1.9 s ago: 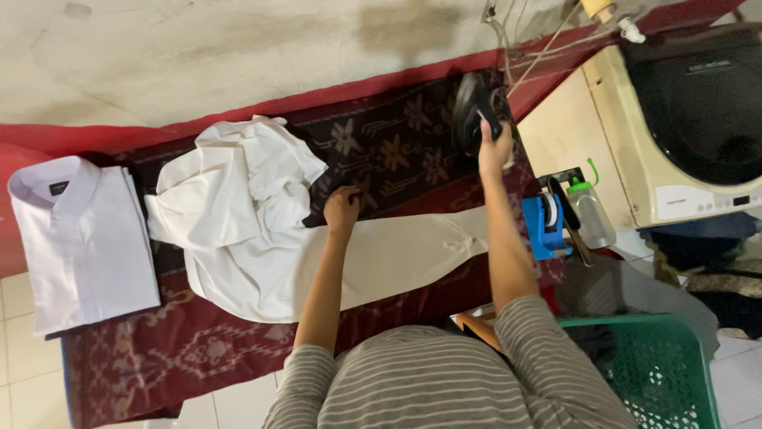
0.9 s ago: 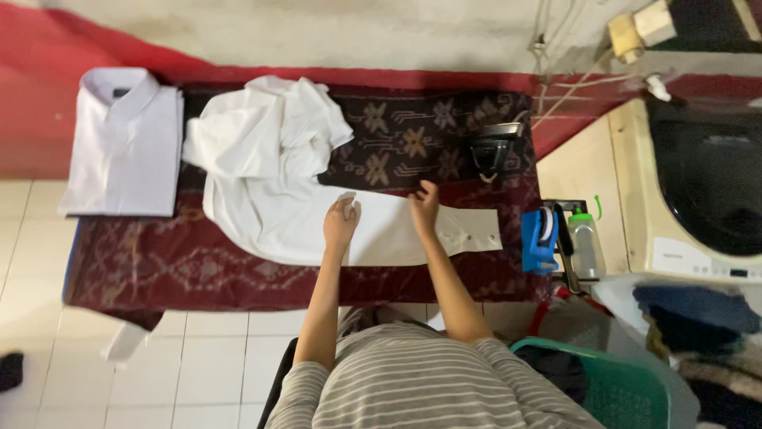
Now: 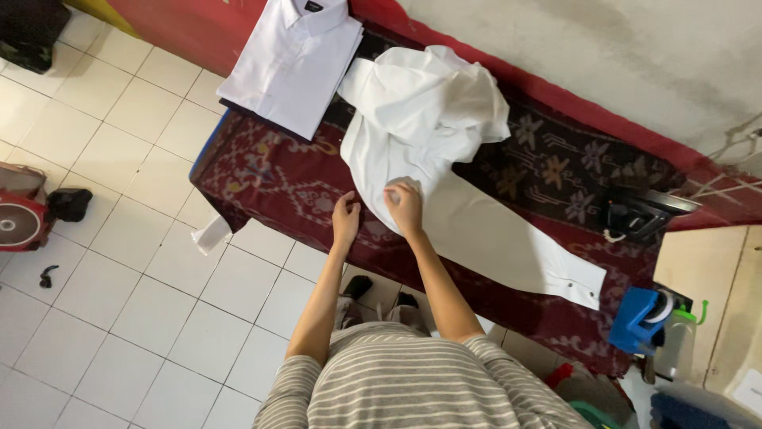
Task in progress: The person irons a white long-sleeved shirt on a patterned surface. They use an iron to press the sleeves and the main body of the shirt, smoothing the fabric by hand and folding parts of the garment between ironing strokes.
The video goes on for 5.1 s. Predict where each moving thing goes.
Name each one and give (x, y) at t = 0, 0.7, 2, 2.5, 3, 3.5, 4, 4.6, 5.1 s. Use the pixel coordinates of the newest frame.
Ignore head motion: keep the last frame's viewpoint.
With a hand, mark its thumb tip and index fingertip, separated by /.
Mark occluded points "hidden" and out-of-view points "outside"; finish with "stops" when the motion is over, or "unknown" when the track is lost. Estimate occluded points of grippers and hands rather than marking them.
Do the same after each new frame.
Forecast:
white long-sleeved shirt: (426, 153) (435, 146) (513, 184) (526, 202) (536, 221) (542, 244) (547, 245) (589, 278) (535, 241)
left hand: (357, 202)/(354, 190) (391, 171)/(392, 169) (447, 198)/(459, 166) (458, 179)/(466, 169) (459, 208)/(475, 195) (459, 237)/(489, 226) (474, 246)/(487, 240) (530, 203)/(533, 195) (523, 201)/(519, 204)
right hand: (385, 193)/(387, 187) (421, 204)/(423, 200) (556, 223)/(558, 218) (576, 245)/(580, 239) (598, 286)/(606, 280) (612, 300)/(616, 290) (642, 298)/(649, 284) (672, 323)/(691, 319) (592, 278)/(581, 265)

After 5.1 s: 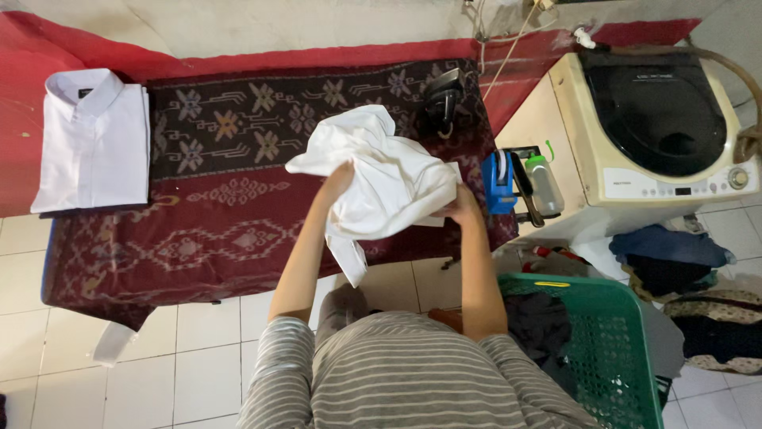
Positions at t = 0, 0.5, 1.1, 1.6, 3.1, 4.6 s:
white long-sleeved shirt: (379, 179) (395, 141) (368, 147) (342, 134) (320, 144) (323, 153)
left hand: (356, 154)/(362, 159) (389, 125)/(405, 126) (285, 166)/(295, 169) (243, 193)/(256, 201) (292, 215)/(290, 206) (244, 248)/(252, 247)
right hand: (451, 180)/(441, 176) (451, 90)/(440, 73) (319, 98)/(308, 84) (268, 70)/(256, 61) (341, 236)/(338, 211) (372, 202)/(366, 203)

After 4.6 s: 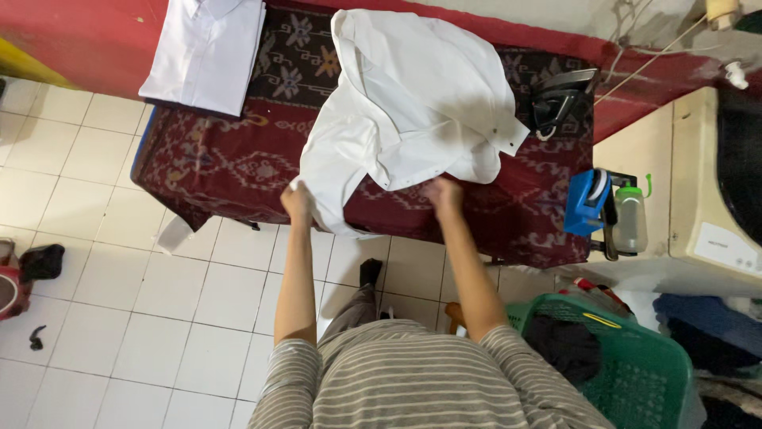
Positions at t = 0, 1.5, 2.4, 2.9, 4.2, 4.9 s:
left hand: (302, 176)/(308, 178) (374, 133)/(369, 127) (294, 119)/(293, 116) (331, 106)/(305, 87) (310, 92)/(294, 85) (312, 92)/(300, 101)
right hand: (436, 172)/(429, 172) (457, 151)/(465, 152) (489, 148)/(519, 132) (487, 59)/(487, 52) (512, 126)/(525, 123) (536, 133)/(535, 145)

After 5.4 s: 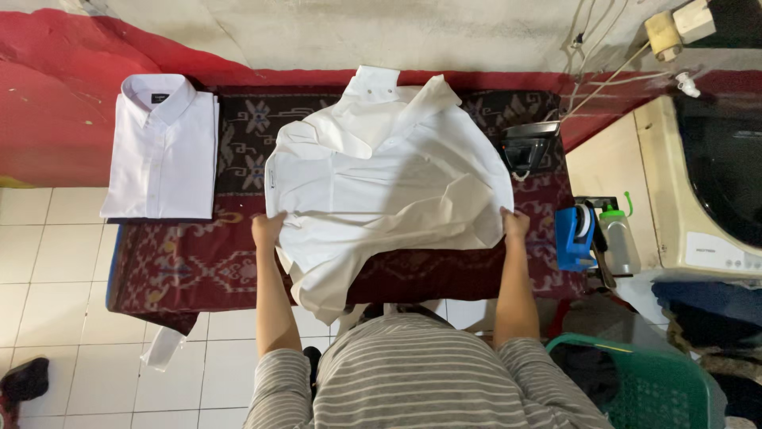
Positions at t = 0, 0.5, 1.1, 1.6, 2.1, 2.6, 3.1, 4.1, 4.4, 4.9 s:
white long-sleeved shirt: (381, 181) (382, 180) (379, 177) (378, 178) (383, 188) (381, 189) (386, 193) stops
left hand: (288, 208)/(277, 218) (302, 217)/(293, 213) (306, 223)/(284, 202) (379, 251)/(377, 237) (378, 270)/(385, 250) (392, 286)/(403, 264) (357, 233)/(344, 217) (286, 177)/(273, 179) (286, 171)/(277, 176) (284, 168)/(271, 174)
right hand: (498, 197)/(498, 206) (487, 223)/(486, 218) (480, 210)/(498, 199) (466, 199)/(469, 197) (493, 282)/(491, 274) (453, 259)/(459, 258) (485, 215)/(501, 212) (505, 174)/(509, 180) (507, 175)/(504, 177) (505, 172)/(511, 169)

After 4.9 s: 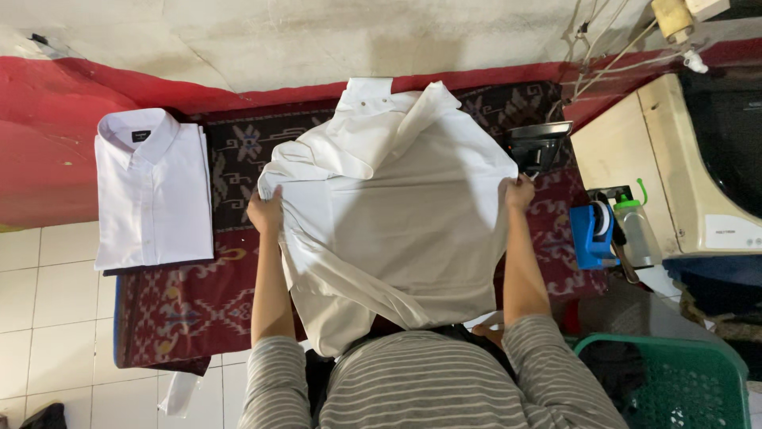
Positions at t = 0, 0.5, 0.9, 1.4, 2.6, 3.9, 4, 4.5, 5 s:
left hand: (280, 187)/(267, 194) (285, 198)/(268, 203) (284, 210)/(275, 222) (289, 229)/(265, 247) (296, 263)/(297, 268) (375, 277)/(351, 241) (363, 266)/(330, 240) (361, 208)/(361, 191) (353, 199)/(353, 197)
right hand: (510, 172)/(515, 168) (508, 179)/(514, 186) (510, 194)/(515, 201) (511, 203)/(516, 213) (477, 251)/(480, 246) (445, 252)/(453, 228) (468, 244)/(484, 223) (503, 192)/(506, 181) (501, 184)/(504, 176)

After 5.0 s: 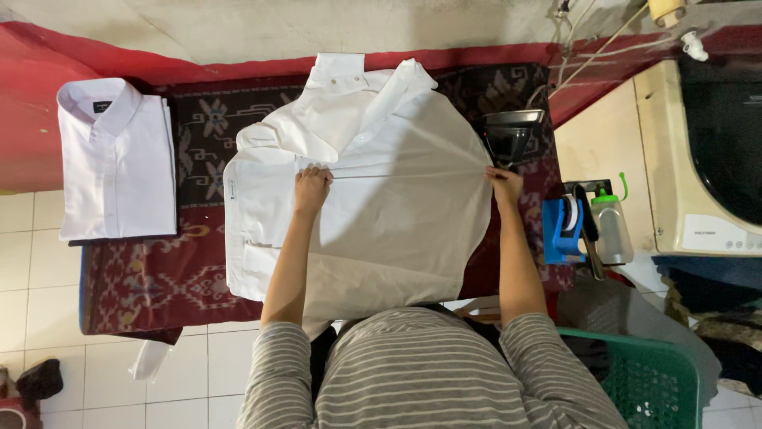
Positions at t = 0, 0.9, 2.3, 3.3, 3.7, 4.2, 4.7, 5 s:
left hand: (330, 180)/(330, 178) (349, 183)/(346, 175) (340, 162)/(335, 158) (337, 171)/(336, 171) (337, 173)/(335, 173) (337, 173)/(336, 170) (352, 179)/(351, 176) (348, 175)/(347, 175)
right hand: (481, 167)/(484, 158) (472, 178)/(476, 164) (456, 151)/(453, 146) (462, 149)/(461, 148) (465, 146)/(466, 145) (465, 156)/(461, 155) (463, 173)/(464, 167) (462, 166)/(464, 163)

